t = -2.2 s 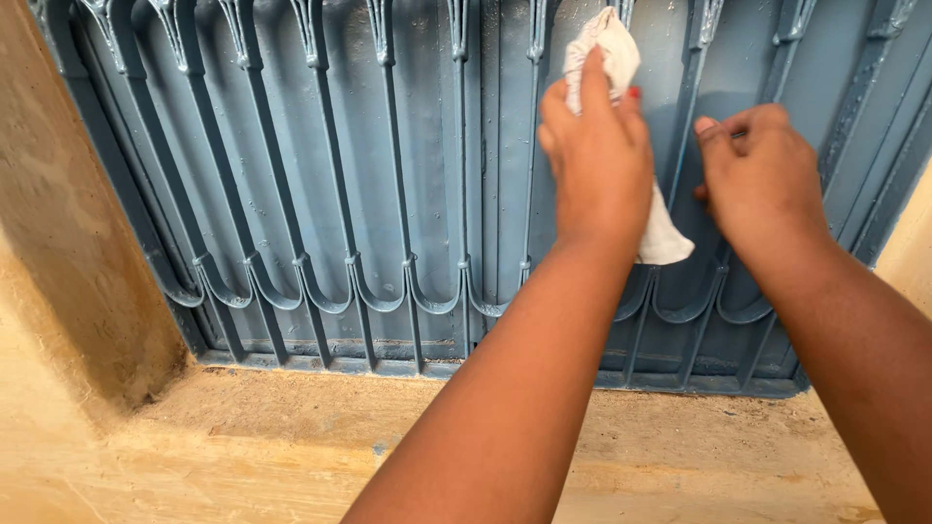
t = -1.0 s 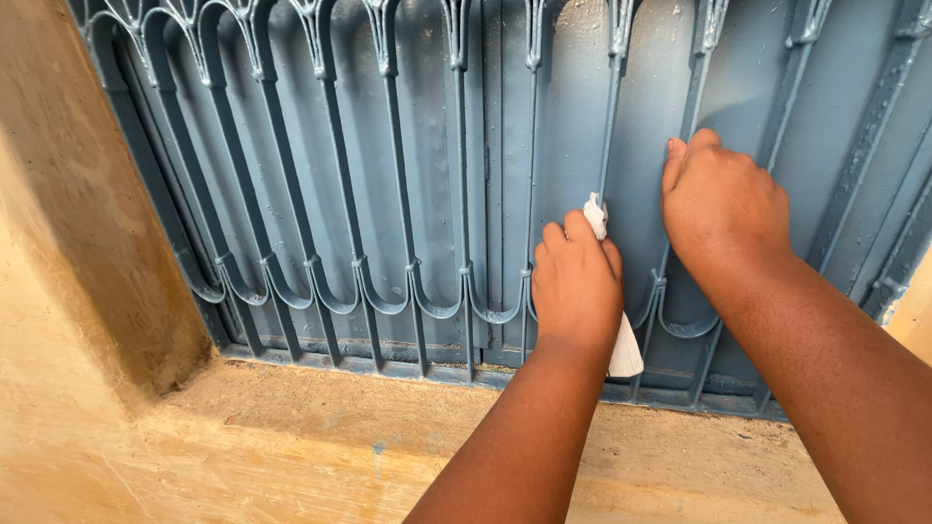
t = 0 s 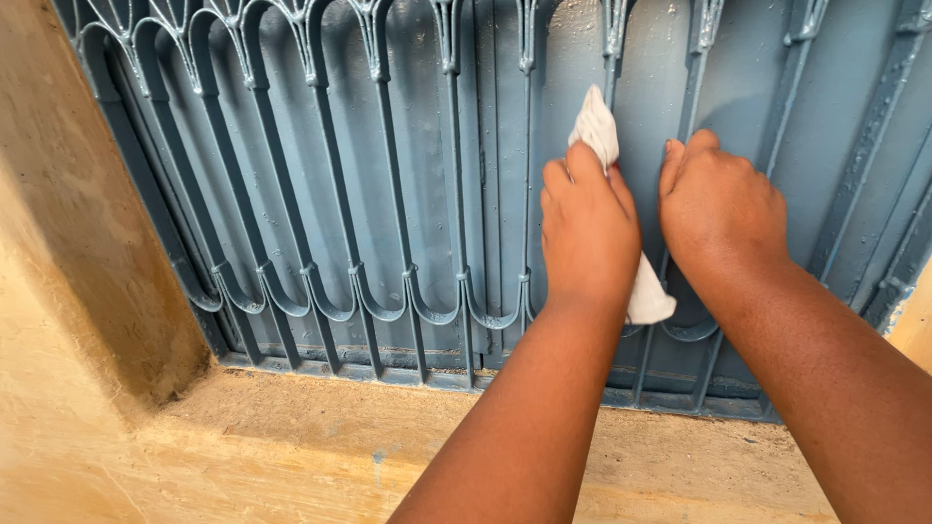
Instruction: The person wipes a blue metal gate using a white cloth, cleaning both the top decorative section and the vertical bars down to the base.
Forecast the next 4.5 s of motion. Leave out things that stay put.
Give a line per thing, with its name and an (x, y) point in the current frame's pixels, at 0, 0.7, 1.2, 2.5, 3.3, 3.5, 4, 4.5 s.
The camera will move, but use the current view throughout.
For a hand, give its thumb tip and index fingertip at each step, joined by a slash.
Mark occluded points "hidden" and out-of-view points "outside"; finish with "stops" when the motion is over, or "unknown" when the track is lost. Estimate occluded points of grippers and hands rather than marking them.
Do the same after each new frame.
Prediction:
white cloth with purple pattern: (617, 196) (532, 199) (537, 229) (505, 289) (472, 199) (467, 209) (455, 293) (467, 197)
left hand: (618, 172)/(590, 163) (539, 131)/(502, 118) (532, 152)/(514, 162) (523, 239)/(506, 240) (461, 126)/(441, 123) (457, 129)/(443, 138) (458, 240)/(446, 242) (456, 88)/(436, 97)
right hand: (670, 147)/(695, 176) (667, 143)/(707, 190) (587, 150)/(618, 188) (584, 151)/(618, 191) (478, 126)/(537, 154) (506, 127)/(545, 165) stops

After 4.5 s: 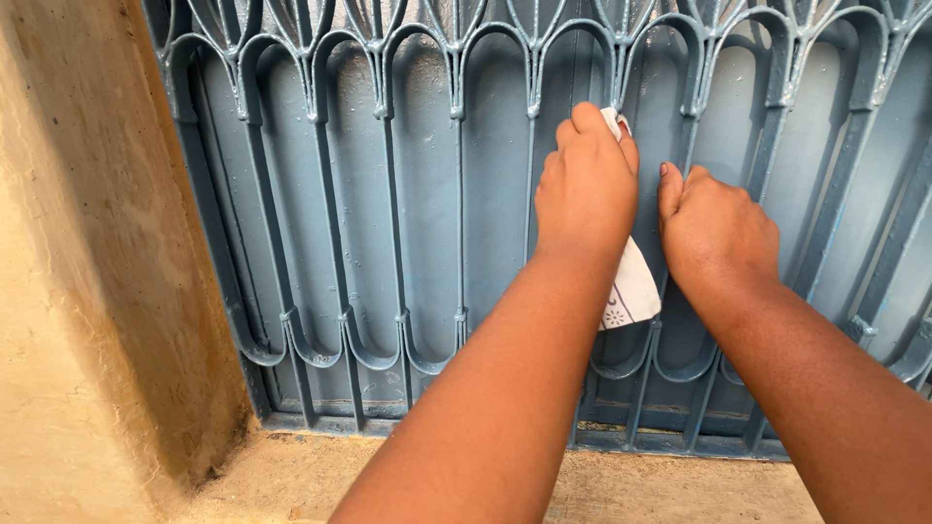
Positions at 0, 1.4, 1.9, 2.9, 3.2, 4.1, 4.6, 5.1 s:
white cloth with purple pattern: (623, 240) (552, 263) (528, 346) (486, 219) (475, 272) (377, 313) (398, 238) (386, 334)
left hand: (625, 130)/(593, 138) (545, 177)/(524, 192) (538, 283)/(519, 294) (473, 148)/(433, 122) (469, 204)/(443, 199) (376, 249)/(347, 224) (395, 174)/(367, 164) (398, 272)/(378, 267)
right hand: (669, 170)/(688, 210) (594, 181)/(620, 201) (596, 184)/(615, 205) (597, 184)/(619, 209) (595, 182)/(620, 208) (588, 190)/(621, 228) (425, 201)/(471, 221) (440, 212)/(469, 232)

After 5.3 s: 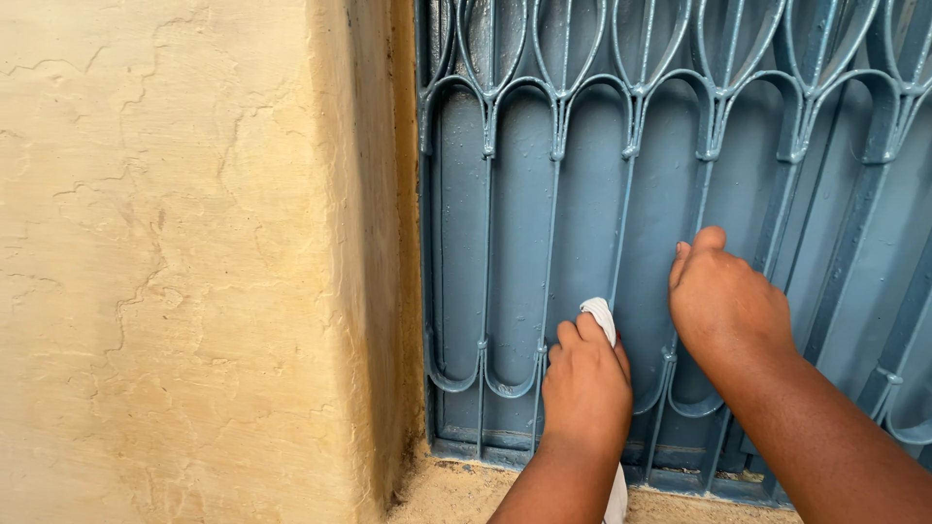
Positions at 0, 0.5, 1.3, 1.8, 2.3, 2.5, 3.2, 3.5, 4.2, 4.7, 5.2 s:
white cloth with purple pattern: (606, 400) (562, 236) (505, 353) (493, 268) (474, 376) (496, 373) (584, 214) (583, 244) (577, 387) (649, 231) (635, 347)
left hand: (616, 335)/(591, 333) (571, 177)/(537, 163) (541, 323)/(518, 308) (501, 200)/(472, 191) (487, 320)/(465, 319) (509, 317)/(485, 301) (556, 218)/(535, 157) (554, 233)/(547, 176) (545, 258)/(568, 198) (560, 260)/(572, 203) (568, 263)/(572, 205)
right hand: (684, 249)/(704, 275) (681, 248)/(702, 273) (681, 252)/(700, 280) (683, 252)/(701, 279) (681, 251)/(700, 278) (663, 271)/(700, 299) (568, 199)/(576, 156) (582, 236)/(582, 208) (586, 375)/(566, 338) (659, 236)/(656, 216) (637, 373)/(628, 341)

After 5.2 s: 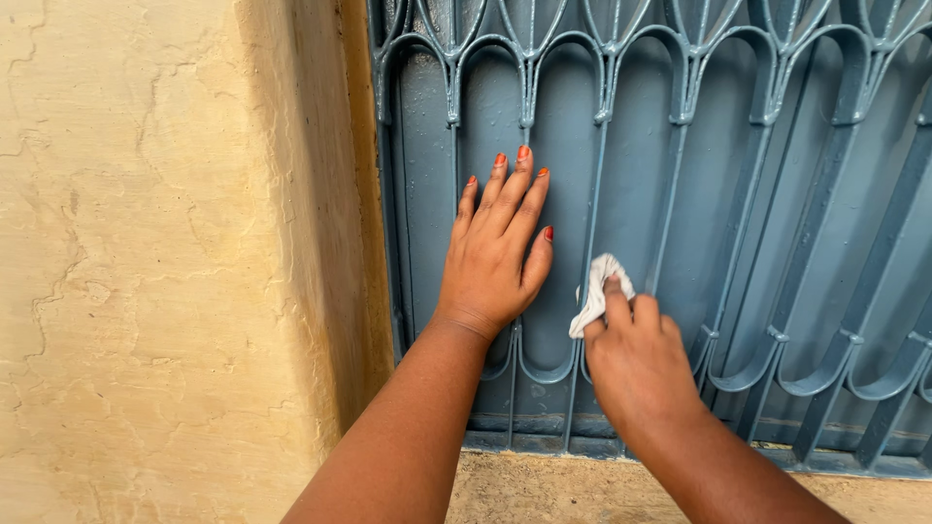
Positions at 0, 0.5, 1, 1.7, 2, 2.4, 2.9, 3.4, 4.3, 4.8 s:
white cloth with purple pattern: (609, 320) (739, 213) (705, 204) (694, 275) (765, 412) (860, 388) (851, 489) (846, 500) (831, 496) (907, 502)
left hand: (540, 236)/(542, 174) (701, 180)/(726, 100) (686, 198)/(668, 130) (688, 280)/(697, 212) (709, 346)/(721, 274) (832, 395)/(836, 350) (771, 383)/(756, 338) (752, 386)/(748, 364) (762, 377)/(750, 362) (772, 403)/(759, 364)
right hand: (611, 347)/(602, 314) (745, 165)/(731, 110) (704, 197)/(698, 160) (689, 292)/(686, 233) (785, 363)/(753, 331) (843, 382)/(845, 345) (820, 391)/(796, 374) (834, 394)/(792, 377) (822, 396)/(797, 378) (919, 409)/(886, 383)

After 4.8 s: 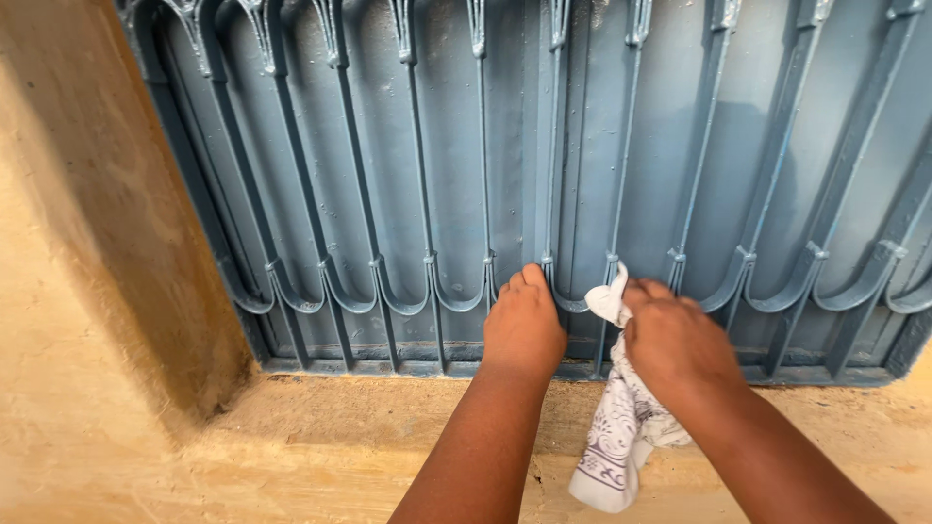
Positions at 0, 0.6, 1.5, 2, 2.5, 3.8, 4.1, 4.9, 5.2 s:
white cloth with purple pattern: (622, 396) (617, 394) (690, 395) (705, 403) (795, 381) (881, 418) (877, 424) outside outside
left hand: (546, 321)/(535, 287) (536, 312)/(533, 289) (621, 313)/(590, 264) (688, 284)/(666, 284) (691, 301)/(661, 302) (866, 316)/(850, 280) (814, 340)/(801, 293) (806, 341)/(804, 293) (800, 348)/(802, 296)
right hand: (639, 317)/(629, 297) (629, 317)/(630, 311) (699, 309)/(686, 303) (694, 307)/(699, 313) (832, 287)/(803, 260) (876, 318)/(843, 297) (876, 328)/(842, 306) outside outside/(921, 304)

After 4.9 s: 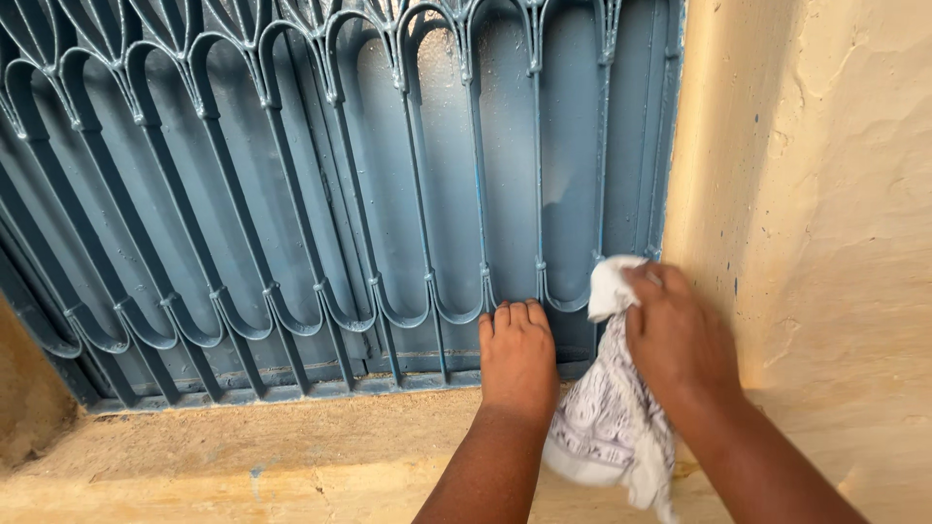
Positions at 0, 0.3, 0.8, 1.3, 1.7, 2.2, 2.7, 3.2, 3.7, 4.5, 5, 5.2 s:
white cloth with purple pattern: (615, 390) (619, 393) (619, 398) (613, 403) (484, 398) (421, 403) (417, 420) (415, 428) (414, 430) (412, 428) (420, 435) (417, 440)
left hand: (531, 342)/(527, 300) (527, 349)/(525, 303) (527, 349)/(527, 302) (525, 351)/(524, 300) (479, 317)/(480, 278) (406, 339)/(405, 287) (410, 359)/(408, 327) (413, 344)/(415, 327) (415, 339)/(417, 325) (406, 338)/(410, 325) (410, 336)/(415, 325) (405, 357)/(409, 335)
right hand: (634, 302)/(624, 272) (628, 332)/(616, 303) (636, 337)/(616, 306) (628, 346)/(617, 317) (492, 346)/(495, 293) (450, 326)/(452, 296) (453, 334)/(444, 313) (454, 336)/(443, 314) (446, 333)/(437, 316) (450, 343)/(442, 310) (442, 325)/(447, 325) (452, 334)/(447, 334)

